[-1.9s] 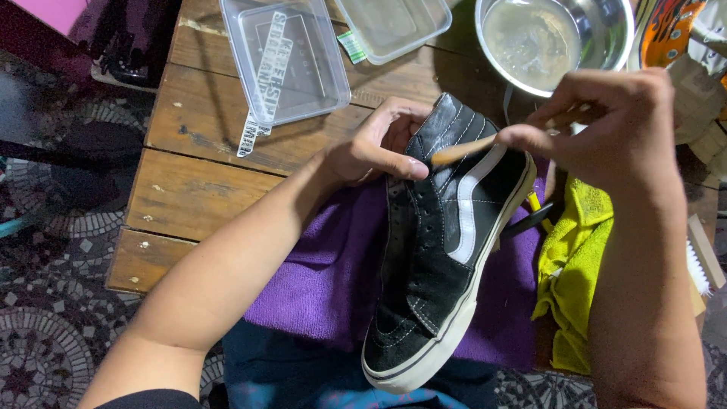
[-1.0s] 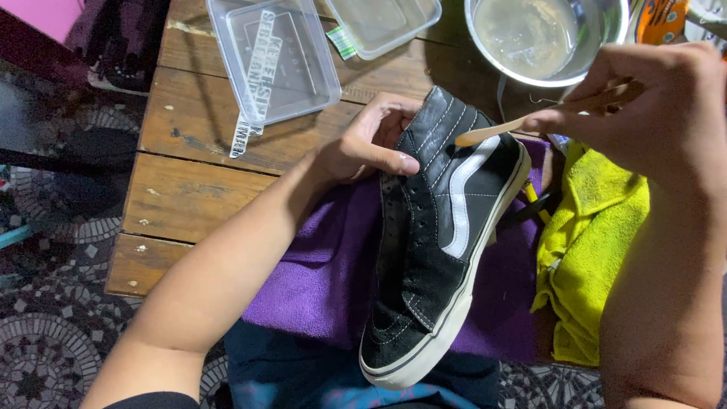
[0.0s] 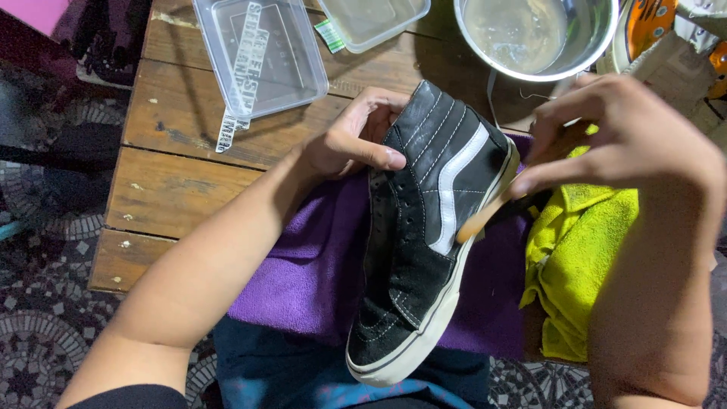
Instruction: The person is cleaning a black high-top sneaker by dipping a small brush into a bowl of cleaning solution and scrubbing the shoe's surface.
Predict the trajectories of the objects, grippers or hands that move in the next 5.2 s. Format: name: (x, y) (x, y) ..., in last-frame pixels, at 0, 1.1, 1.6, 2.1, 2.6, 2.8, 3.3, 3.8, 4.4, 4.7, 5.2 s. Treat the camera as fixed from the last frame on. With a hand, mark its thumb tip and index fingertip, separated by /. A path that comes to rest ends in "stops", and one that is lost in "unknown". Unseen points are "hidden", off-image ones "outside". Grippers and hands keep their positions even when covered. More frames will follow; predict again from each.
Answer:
wooden toothbrush: (513, 191) (502, 205) (541, 144) (528, 142) (493, 155) (490, 158) (479, 121) (502, 79) (490, 91) (484, 99) (484, 112)
left hand: (396, 163)/(418, 109) (397, 165)/(421, 111) (399, 164)/(431, 123) (399, 165)/(432, 125) (399, 165)/(429, 133) (403, 168)/(427, 143) (395, 166)/(427, 115) (397, 165)/(419, 114) (395, 167)/(417, 108) (395, 168)/(409, 105) (397, 168)/(420, 99)
right hand: (518, 197)/(537, 173) (517, 207)/(524, 182) (539, 150)/(561, 131) (532, 149)/(549, 126) (496, 165)/(516, 150) (488, 168)/(513, 151) (471, 124)/(514, 116) (499, 67)/(549, 88) (487, 83)/(530, 102) (479, 92)/(528, 121) (493, 135)/(492, 92)

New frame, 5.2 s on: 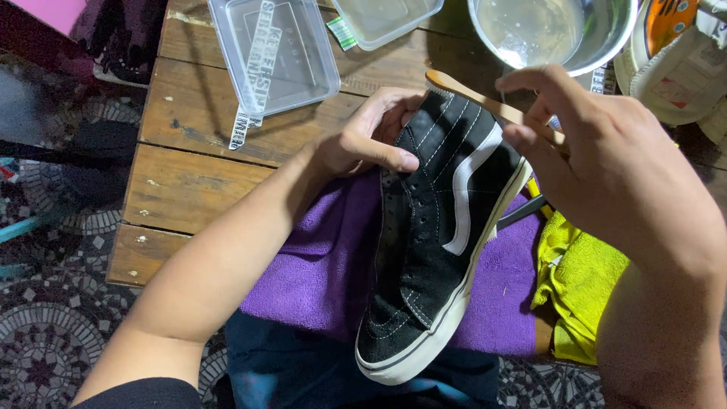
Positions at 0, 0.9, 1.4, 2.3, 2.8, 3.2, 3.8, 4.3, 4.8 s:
wooden toothbrush: (500, 109) (493, 111) (483, 112) (492, 133) (481, 135) (470, 123) (489, 162) (468, 144) (485, 151)
left hand: (410, 165)/(433, 96) (414, 165)/(444, 120) (411, 165)/(441, 119) (407, 167)/(431, 104) (409, 164)/(435, 109) (408, 165)/(432, 110) (411, 168)/(445, 126) (407, 165)/(445, 129) (406, 170)/(445, 133)
right hand: (509, 132)/(507, 89) (551, 176)/(492, 105) (533, 174)/(483, 101) (548, 211)/(495, 129) (526, 218)/(484, 131) (520, 213)/(474, 126) (540, 221)/(485, 153) (517, 200)/(460, 144) (524, 187)/(475, 156)

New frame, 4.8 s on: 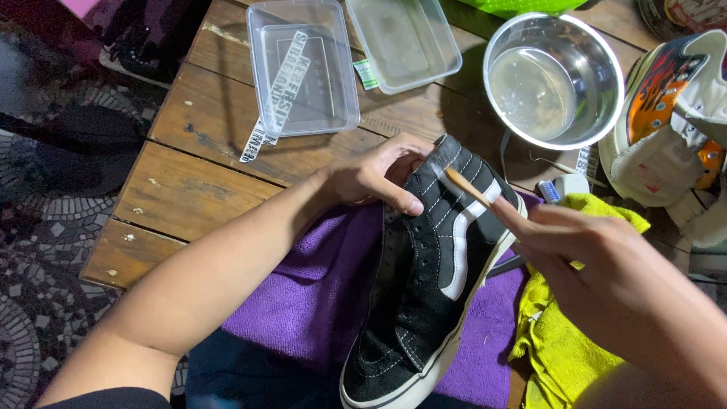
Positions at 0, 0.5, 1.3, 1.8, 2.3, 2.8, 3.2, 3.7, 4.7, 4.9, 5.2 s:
wooden toothbrush: (492, 206) (469, 187) (462, 198) (467, 223) (455, 223) (458, 219) (470, 239) (474, 250) (490, 202) (499, 190) (508, 183)
left hand: (418, 212)/(456, 183) (416, 208)/(443, 159) (411, 208)/(445, 170) (416, 210)/(448, 169) (414, 210)/(442, 159) (417, 209)/(445, 166) (415, 208)/(450, 176) (418, 209)/(443, 189) (417, 205)/(450, 182) (414, 201)/(451, 166) (416, 203)/(450, 174)
right hand: (524, 245)/(482, 208) (486, 224)/(454, 187) (471, 230)/(490, 253) (490, 276)/(456, 228) (470, 275)/(446, 222) (490, 275)/(454, 218) (501, 293)/(458, 242) (504, 303)/(467, 257) (530, 227)/(478, 201) (529, 212)/(488, 186) (525, 208)/(500, 174)

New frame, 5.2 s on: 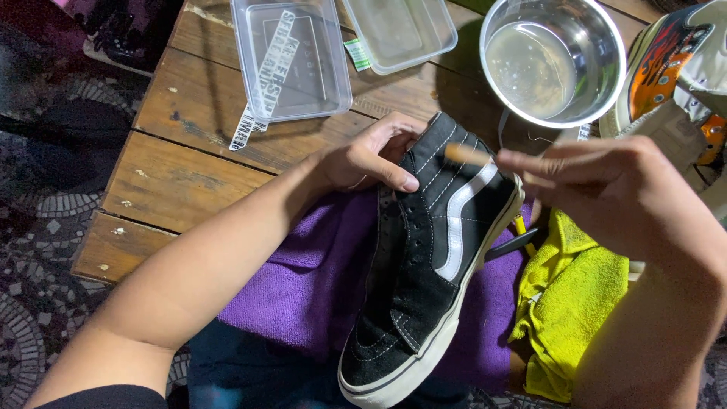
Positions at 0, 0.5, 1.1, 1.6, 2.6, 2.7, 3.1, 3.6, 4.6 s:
wooden toothbrush: (507, 162) (504, 153) (513, 151) (509, 168) (522, 143) (505, 156) (504, 160) (514, 187) (498, 163)
left hand: (411, 187)/(447, 156) (413, 188)/(448, 164) (413, 189)/(448, 162) (416, 191)/(448, 167) (409, 188)/(439, 149) (410, 191)/(440, 145) (406, 193)/(432, 142) (408, 192)/(432, 142) (409, 190)/(442, 149)
right hand: (524, 188)/(499, 154) (517, 182)/(496, 147) (521, 172)/(501, 143) (508, 186)/(500, 170) (513, 151)/(519, 145) (494, 164)/(500, 166) (502, 168)/(503, 167) (522, 201)/(506, 182) (491, 169)/(493, 164)

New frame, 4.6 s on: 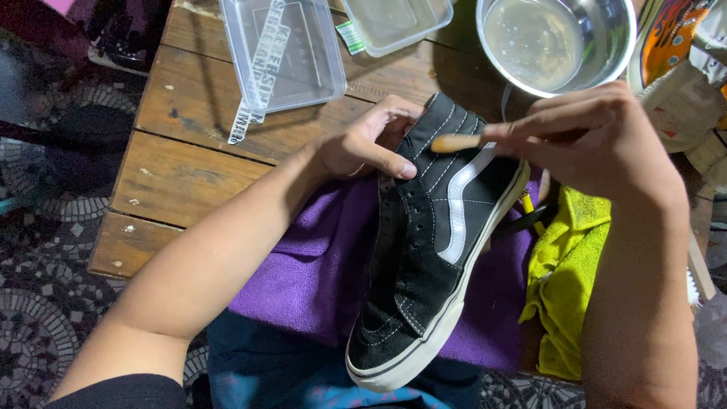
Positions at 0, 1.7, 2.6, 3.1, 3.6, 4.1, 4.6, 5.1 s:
black high-top sneaker with white stripe: (431, 242) (490, 271) (438, 249) (410, 262) (416, 258) (433, 221) (484, 245) (471, 242)
wooden toothbrush: (498, 139) (694, 31) (674, 45) (650, 63) (630, 77) (603, 96) (611, 62) (592, 83)
left hand: (406, 173)/(439, 129) (515, 256)/(597, 197) (407, 203)/(348, 84) (340, 260)/(273, 170) (351, 299)/(354, 268) (335, 226)/(355, 229) (389, 254)/(401, 241) (385, 243)/(374, 257)
right hand: (490, 146)/(493, 141) outside/(697, 49) (702, 47)/(666, 81) unknown

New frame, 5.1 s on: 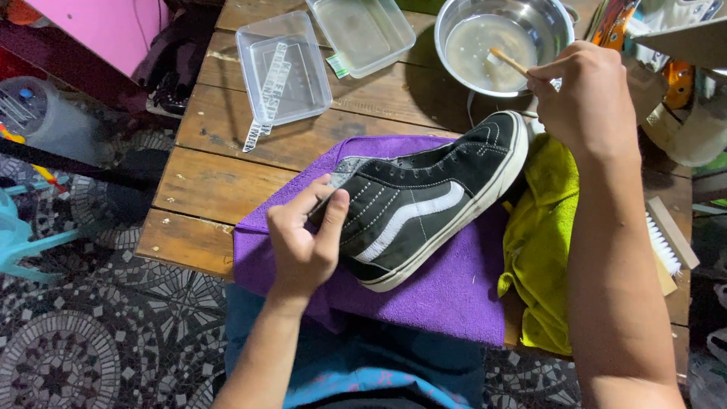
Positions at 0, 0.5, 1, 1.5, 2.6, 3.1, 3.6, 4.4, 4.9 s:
black high-top sneaker with white stripe: (423, 202) (393, 197) (384, 196) (383, 193) (400, 186) (396, 186) (391, 185) (395, 182) (396, 180)
wooden toothbrush: (532, 76) (531, 76) (535, 80) (530, 76) (576, 85) (591, 85) (605, 81) (568, 80) (580, 93)
left hand: (342, 196)/(342, 216) (323, 198)/(303, 226) (316, 201)/(325, 188) (328, 199)/(346, 184) (357, 219)/(375, 203) (369, 252)/(377, 230) (372, 248)/(377, 225) (340, 220)/(348, 220) (342, 238)/(344, 220)
right hand: (532, 82)/(527, 68) (543, 84)/(532, 70) (547, 84)/(531, 71) (543, 84)/(530, 72) (580, 94)/(585, 78) (605, 97)/(596, 81) (627, 91)/(620, 79) (562, 75)/(582, 105) (576, 91)/(592, 110)

